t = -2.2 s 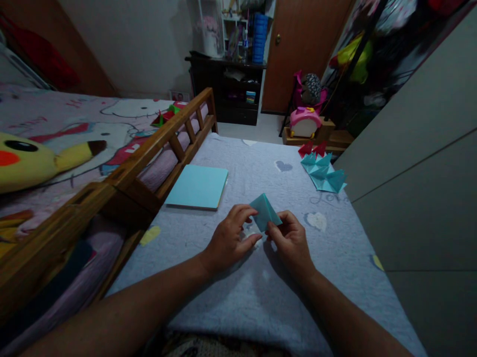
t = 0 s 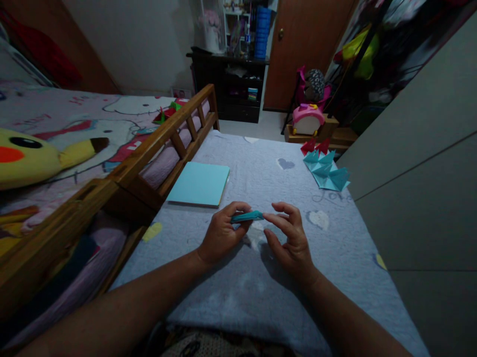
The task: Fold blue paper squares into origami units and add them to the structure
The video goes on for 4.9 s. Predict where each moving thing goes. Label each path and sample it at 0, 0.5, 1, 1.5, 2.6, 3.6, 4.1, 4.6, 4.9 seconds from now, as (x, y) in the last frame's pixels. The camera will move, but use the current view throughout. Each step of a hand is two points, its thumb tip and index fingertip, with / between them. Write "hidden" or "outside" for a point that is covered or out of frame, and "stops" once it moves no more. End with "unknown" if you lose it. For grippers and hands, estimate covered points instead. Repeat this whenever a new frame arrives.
left hand: (252, 219)/(251, 213) (252, 220)/(252, 214) (250, 221)/(252, 214) (249, 224)/(253, 216) (250, 225)/(254, 226) (252, 223)/(251, 225) (253, 227)/(254, 230) stops
right hand: (269, 230)/(264, 215) (269, 232)/(265, 216) (268, 233)/(262, 218) (267, 233)/(264, 225) (277, 221)/(275, 215) (273, 218)/(269, 218) (270, 224)/(266, 219) (269, 218)/(268, 226) (268, 221)/(268, 223)

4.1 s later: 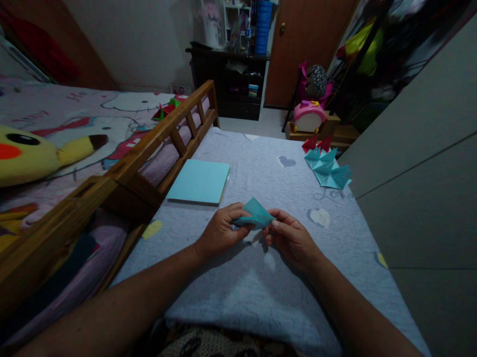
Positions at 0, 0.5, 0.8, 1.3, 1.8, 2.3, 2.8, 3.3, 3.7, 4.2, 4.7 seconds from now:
folded blue origami paper: (256, 213) (257, 216) (258, 217) (266, 232) (271, 219) (265, 212) (264, 217) (264, 219) stops
left hand: (253, 225)/(255, 228) (251, 226)/(255, 230) (250, 226)/(256, 230) (257, 235)/(263, 238) (260, 226)/(267, 228) (256, 221)/(261, 222) (255, 223)/(262, 224) (256, 225)/(262, 224) (255, 226)/(261, 226) stops
right hand: (271, 222)/(266, 217) (270, 216)/(269, 224) (269, 220)/(269, 221) (266, 227)/(271, 225) (285, 218)/(282, 213) (280, 218)/(280, 214) (277, 219)/(278, 217) (276, 221)/(277, 216) (279, 224)/(276, 216) (276, 222)/(275, 217) (274, 221)/(273, 217)

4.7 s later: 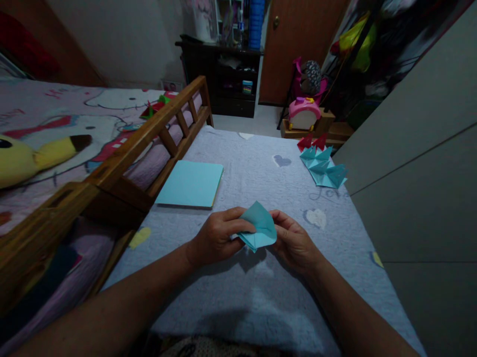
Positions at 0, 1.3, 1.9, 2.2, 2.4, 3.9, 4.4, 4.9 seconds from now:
folded blue origami paper: (258, 227) (257, 232) (257, 234) (255, 237) (254, 238) (249, 219) (251, 225) (253, 226)
left hand: (249, 235)/(256, 234) (253, 241)/(257, 241) (252, 242)/(257, 245) (253, 242)/(256, 244) (253, 242)/(260, 243) (255, 235)/(255, 229) (255, 236)/(257, 236) (253, 235)/(259, 236)
right hand: (269, 225)/(268, 221) (268, 237)/(264, 225) (264, 237)/(263, 232) (262, 236)/(265, 233) (261, 235)/(265, 234) (267, 233)/(260, 231) (264, 237)/(259, 233) (269, 237)/(263, 233)

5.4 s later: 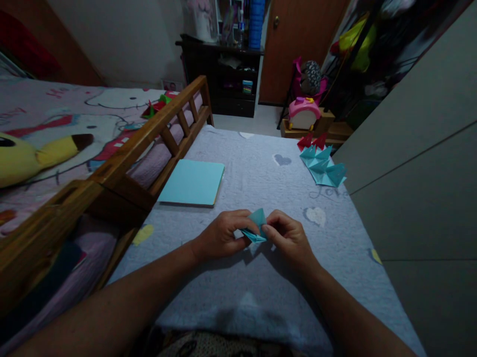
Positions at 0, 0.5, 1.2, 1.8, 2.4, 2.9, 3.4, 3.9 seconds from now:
folded blue origami paper: (256, 226) (258, 229) (259, 233) (259, 235) (259, 233) (253, 218) stops
left hand: (253, 237)/(260, 239) (255, 242)/(260, 244) (254, 245)/(259, 248) (253, 248)/(259, 251) (255, 244)/(258, 248) (255, 232)/(257, 233) (256, 232)/(258, 230) (254, 228)/(256, 228)
right hand: (262, 228)/(266, 233) (265, 226)/(264, 232) (265, 224)/(264, 229) (264, 225)/(270, 234) (270, 226)/(266, 222) (264, 232)/(260, 231) (265, 229)/(263, 231) (263, 229)/(266, 222)

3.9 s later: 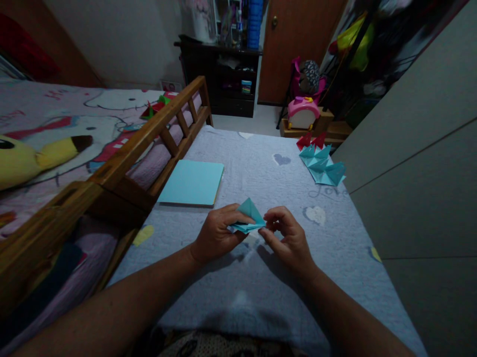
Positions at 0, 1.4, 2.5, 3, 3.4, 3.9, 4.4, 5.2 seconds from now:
folded blue origami paper: (250, 216) (257, 225) (267, 222) (260, 214) (256, 209) (259, 213) stops
left hand: (253, 228)/(255, 228) (264, 236)/(259, 239) (259, 224)/(266, 217) (258, 219)/(257, 221) (256, 214)/(257, 218) (257, 220)/(260, 219) (256, 223)/(256, 225) (251, 218)/(253, 220)
right hand: (262, 228)/(266, 222) (267, 221)/(272, 229) (268, 221)/(265, 220) (264, 222)/(268, 211) (273, 219)/(275, 218) (279, 217)/(273, 216) (279, 217)/(273, 218) (270, 226)/(269, 217)

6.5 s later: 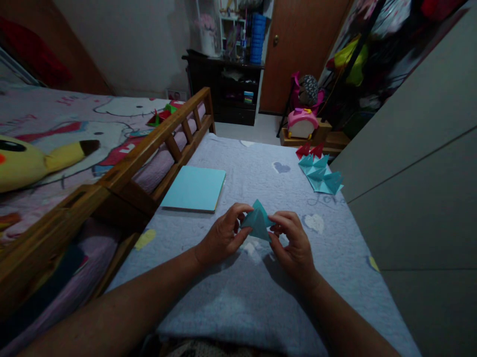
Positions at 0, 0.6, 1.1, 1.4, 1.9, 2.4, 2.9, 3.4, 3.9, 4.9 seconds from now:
folded blue origami paper: (257, 220) (258, 225) (259, 229) (259, 230) (258, 220) (253, 212) (253, 215) (255, 217) (259, 223) (256, 219)
left hand: (248, 228)/(251, 212) (249, 226)/(251, 216) (251, 228)/(253, 223) (254, 235)/(260, 229) (252, 226)/(255, 231) (250, 221)/(251, 224) (249, 223)/(253, 225) (247, 226)/(256, 228) (248, 230)/(256, 235) (250, 228)/(256, 231)
right hand: (271, 232)/(267, 219) (270, 229)/(269, 225) (270, 229)/(270, 233) (269, 229)/(270, 232) (276, 225)/(275, 219) (273, 226)/(270, 223) (273, 227)/(269, 225) (273, 232)/(264, 228) stops

